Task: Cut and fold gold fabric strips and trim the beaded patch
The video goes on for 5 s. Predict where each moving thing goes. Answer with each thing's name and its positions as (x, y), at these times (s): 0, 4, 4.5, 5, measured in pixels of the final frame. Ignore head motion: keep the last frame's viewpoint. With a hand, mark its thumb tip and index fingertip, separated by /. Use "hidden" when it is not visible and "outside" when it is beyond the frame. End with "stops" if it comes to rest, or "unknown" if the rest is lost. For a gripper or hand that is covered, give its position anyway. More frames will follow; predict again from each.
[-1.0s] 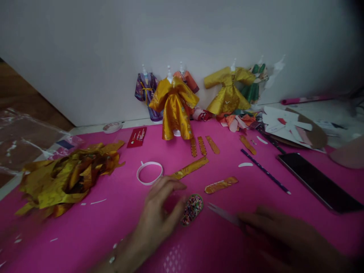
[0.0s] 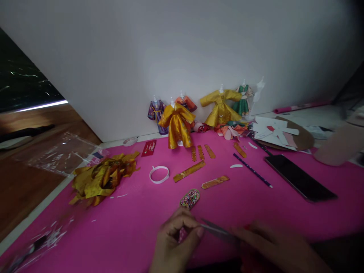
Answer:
red-handled scissors: (234, 238) (249, 267) (254, 268) (257, 268)
right hand: (247, 253)/(229, 230) outside/(244, 258) outside/(246, 255) outside/(248, 257)

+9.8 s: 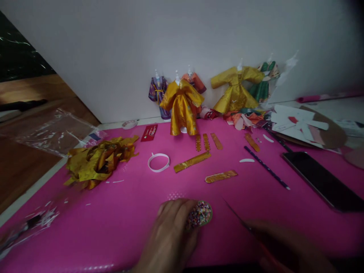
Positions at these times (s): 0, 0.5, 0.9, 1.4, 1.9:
red-handled scissors: (251, 231) (244, 229) (238, 228) (230, 227) (230, 228)
left hand: (188, 225)/(199, 207) (187, 227)/(191, 208) (186, 226)/(189, 208) stops

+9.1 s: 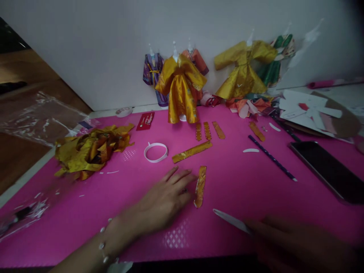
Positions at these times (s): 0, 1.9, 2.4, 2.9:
red-handled scissors: (249, 230) hidden (231, 219) (230, 219)

